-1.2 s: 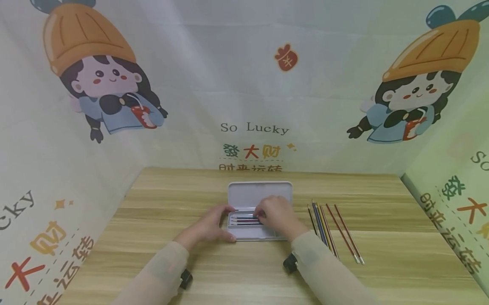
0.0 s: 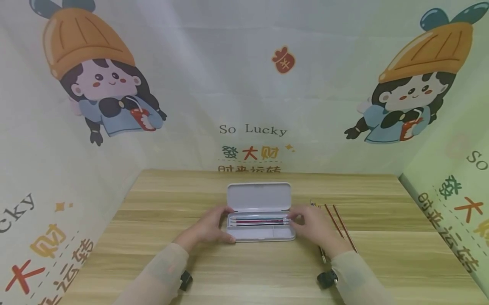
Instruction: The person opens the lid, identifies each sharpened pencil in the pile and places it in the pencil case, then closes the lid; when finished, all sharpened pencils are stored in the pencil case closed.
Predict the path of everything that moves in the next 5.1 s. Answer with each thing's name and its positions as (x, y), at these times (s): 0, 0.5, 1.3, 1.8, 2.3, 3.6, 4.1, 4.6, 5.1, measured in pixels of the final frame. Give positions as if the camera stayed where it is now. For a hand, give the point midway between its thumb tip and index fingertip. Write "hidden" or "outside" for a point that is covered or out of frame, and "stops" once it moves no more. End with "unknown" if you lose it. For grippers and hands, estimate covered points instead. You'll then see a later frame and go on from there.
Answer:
right hand: (280, 216) (292, 217) (306, 222) (308, 221) (309, 221) (309, 221) (311, 218) (310, 217) (307, 219)

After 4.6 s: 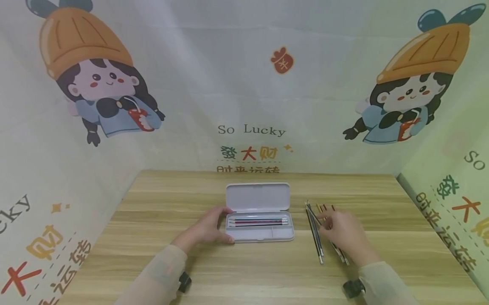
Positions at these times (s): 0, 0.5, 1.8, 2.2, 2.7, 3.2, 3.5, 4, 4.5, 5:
dark striped sharpened pencil: (325, 232) (321, 231) (294, 233) (285, 230) (272, 224) (261, 221) stops
right hand: (309, 218) (305, 219) (282, 227) (273, 225) (264, 219) (254, 216) (251, 216) (258, 215) (279, 215) (294, 217)

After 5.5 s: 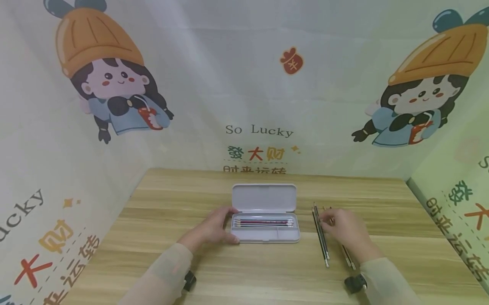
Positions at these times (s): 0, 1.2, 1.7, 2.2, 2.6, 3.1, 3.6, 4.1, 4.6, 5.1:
blue striped sharpened pencil: (322, 231) (328, 231) (331, 231) (332, 231) (327, 230) (317, 230) (309, 229) (295, 224) (279, 222) (266, 221)
right hand: (309, 217) (311, 219) (312, 218) (315, 218) (311, 219) (304, 223) (293, 222) (285, 220) (271, 218) (258, 215)

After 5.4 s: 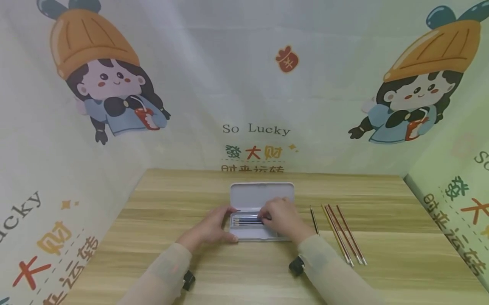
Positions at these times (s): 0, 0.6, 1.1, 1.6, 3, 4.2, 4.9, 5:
black sharpened pencil: (317, 234) (317, 234) (317, 234) (317, 234) (321, 234) (313, 226) (294, 221) (289, 220)
right hand: (254, 215) (257, 214) (275, 210) (293, 206) (306, 219) (296, 217) (278, 217) (275, 216)

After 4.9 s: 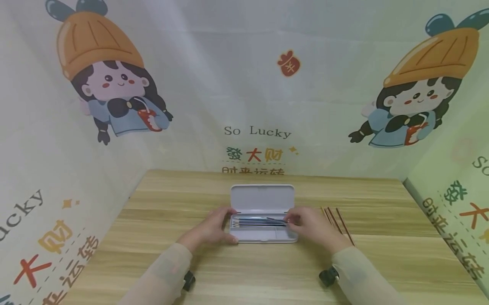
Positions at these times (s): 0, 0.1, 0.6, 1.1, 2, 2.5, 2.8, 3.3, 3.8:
white hinged pencil case: (263, 214) (263, 214) (263, 214) (263, 214) (263, 214) (263, 214) (263, 216) (263, 222) (264, 226)
black sharpened pencil: (294, 223) (289, 222) (272, 221) (261, 223) (263, 225) (263, 225) (263, 225) (263, 225) hidden
right hand: (279, 219) (276, 218) (262, 219) (253, 218) (273, 192) (280, 187) (282, 190) (284, 202) (283, 221)

